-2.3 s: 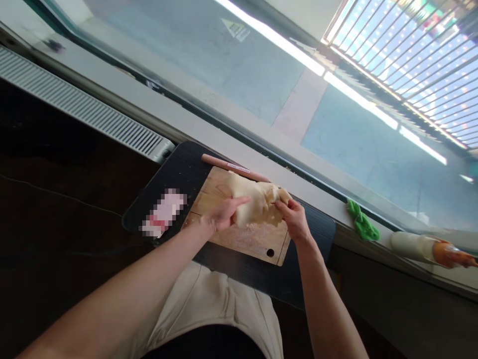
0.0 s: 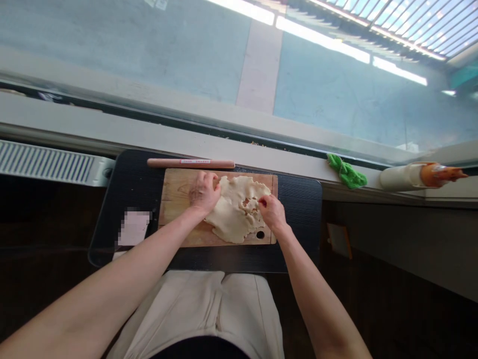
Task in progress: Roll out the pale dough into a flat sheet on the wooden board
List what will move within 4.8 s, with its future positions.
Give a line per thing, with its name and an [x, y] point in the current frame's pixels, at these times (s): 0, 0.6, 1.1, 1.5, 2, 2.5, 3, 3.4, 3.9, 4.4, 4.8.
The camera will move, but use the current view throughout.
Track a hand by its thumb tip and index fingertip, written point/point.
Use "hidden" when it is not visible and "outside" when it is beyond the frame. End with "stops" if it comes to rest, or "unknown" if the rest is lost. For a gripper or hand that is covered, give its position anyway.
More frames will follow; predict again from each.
wooden rolling pin: [191, 164] [191, 164] [191, 164] [191, 164] [191, 164] [191, 164] [191, 164] [191, 164] [191, 164] [189, 164] [232, 175]
left hand: [221, 187]/[221, 183] [250, 203]/[252, 195] [248, 207]/[252, 202] [245, 207]/[248, 199] [248, 219]/[243, 221] [249, 215]/[247, 218] [248, 213]/[246, 217] [209, 217]/[204, 209] [211, 209]/[211, 212] [207, 209]/[205, 211] [212, 203]/[210, 207]
right hand: [261, 201]/[258, 202] [261, 201]/[257, 200] [256, 202]/[254, 203] [258, 206]/[256, 203] [261, 217]/[264, 216] [258, 220]/[262, 214] [262, 211]/[261, 211] [252, 210]/[249, 208] [240, 185]/[239, 178] [218, 165]/[214, 165] [262, 197]/[259, 188]

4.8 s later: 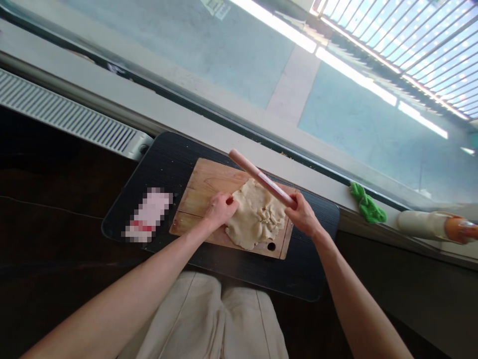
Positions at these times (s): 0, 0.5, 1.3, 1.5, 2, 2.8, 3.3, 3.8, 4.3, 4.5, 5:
wooden rolling pin: [263, 179] [263, 211] [270, 202] [264, 222] [264, 221] [270, 203] [273, 196] [275, 193] [259, 222] [261, 212] [263, 213]
left hand: [238, 201]/[234, 204] [250, 208]/[250, 194] [267, 196]/[264, 179] [252, 227]/[254, 206] [252, 226]/[257, 205] [273, 190]/[274, 174] [279, 173]/[277, 162] [268, 191]/[272, 187] [250, 217]/[251, 208] [260, 204]/[260, 186] [260, 202]/[261, 184]
right hand: [288, 208]/[287, 199] [293, 237]/[291, 228] [287, 202]/[298, 192] [273, 231]/[284, 217] [272, 232]/[282, 217] [288, 199]/[298, 189] [303, 188]/[302, 183] [297, 211]/[296, 203] [282, 227]/[283, 217] [280, 210]/[287, 198] [282, 206]/[291, 194]

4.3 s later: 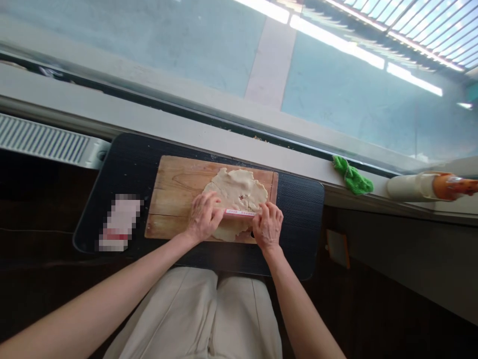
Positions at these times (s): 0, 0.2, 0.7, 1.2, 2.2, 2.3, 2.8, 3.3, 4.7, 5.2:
wooden rolling pin: [236, 213] [237, 203] [240, 203] [239, 208] [242, 216] [242, 216] [238, 214] [238, 214] [233, 212] [233, 213]
left hand: [223, 210]/[224, 201] [234, 195]/[230, 176] [233, 193]/[232, 174] [233, 196]/[231, 176] [234, 204]/[233, 188] [231, 214]/[231, 203] [233, 218]/[231, 212] [229, 218]/[231, 210] [230, 215]/[233, 197] [232, 215]/[234, 195]
right hand: [260, 215]/[260, 205] [256, 198]/[263, 184] [257, 194]/[266, 179] [254, 198]/[264, 183] [278, 205]/[275, 199] [271, 221]/[267, 221] [253, 224]/[251, 230] [255, 232]/[250, 225] [256, 209]/[257, 198] [251, 214]/[251, 203]

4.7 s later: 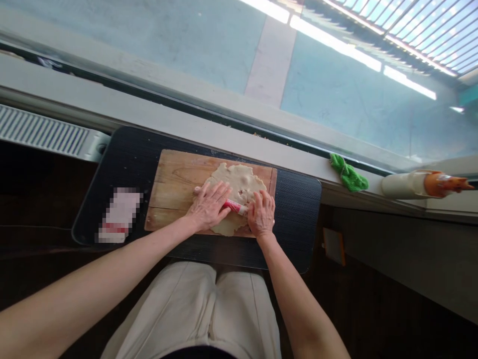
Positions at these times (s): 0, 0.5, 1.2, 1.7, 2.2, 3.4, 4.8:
wooden rolling pin: [232, 205] [232, 207] [237, 197] [234, 197] [241, 197] [244, 208] [245, 206]
left hand: [229, 208]/[232, 191] [231, 209]/[233, 189] [240, 188]/[238, 170] [246, 223]/[251, 214] [244, 225]/[249, 217] [234, 207]/[233, 189] [239, 199]/[240, 179]
right hand: [255, 203]/[256, 192] [250, 208]/[250, 197] [263, 190]/[265, 179] [269, 219]/[263, 209] [270, 208]/[265, 204] [282, 208]/[278, 208] [273, 193]/[278, 184]

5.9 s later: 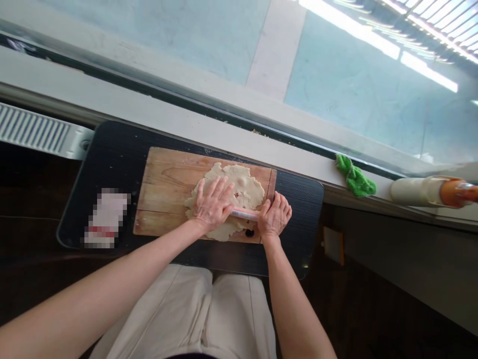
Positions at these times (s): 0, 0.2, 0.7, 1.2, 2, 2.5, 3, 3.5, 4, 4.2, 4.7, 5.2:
wooden rolling pin: [241, 212] [246, 197] [246, 199] [246, 198] [245, 206] [245, 201] [244, 174] [175, 174] stops
left hand: [234, 202]/[235, 181] [239, 179]/[237, 157] [240, 180]/[238, 157] [240, 168]/[237, 152] [234, 207]/[236, 197] [234, 203]/[235, 193] [232, 181]/[231, 185] [171, 188]/[167, 183] [194, 222]/[190, 222] [203, 220]/[197, 222] [204, 213]/[204, 209] [205, 196]/[201, 198]
right hand: [270, 199]/[276, 190] [275, 178]/[283, 170] [275, 179]/[282, 171] [277, 172]/[282, 165] [267, 220]/[261, 214] [260, 224]/[256, 214] [254, 215]/[249, 210] [240, 207]/[236, 208] [236, 240]/[233, 236] [239, 224]/[236, 220] [242, 227]/[230, 232] [231, 219]/[232, 215]

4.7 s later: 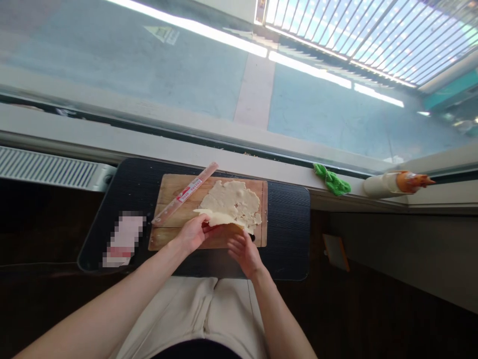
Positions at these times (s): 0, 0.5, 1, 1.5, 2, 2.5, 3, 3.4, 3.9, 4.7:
pale dough sheet: [229, 206] [231, 211] [231, 211] [232, 210] [233, 210] [236, 206] [248, 184] [242, 207] [244, 205] [240, 216]
left hand: [212, 221]/[212, 218] [212, 207]/[208, 210] [214, 205]/[211, 207] [219, 207]/[216, 207] [227, 202]/[223, 202] [238, 194]/[237, 195] [236, 163]/[241, 166] [222, 232]/[222, 232] [224, 209]/[222, 210] [225, 226]/[226, 223]
right hand: [245, 229]/[236, 236] [235, 224]/[236, 222] [234, 222]/[234, 221] [235, 217]/[233, 218] [237, 218]/[236, 217] [242, 214]/[241, 212] [266, 185]/[262, 182] [261, 207]/[262, 207] [257, 209]/[258, 206] [257, 195]/[256, 194]

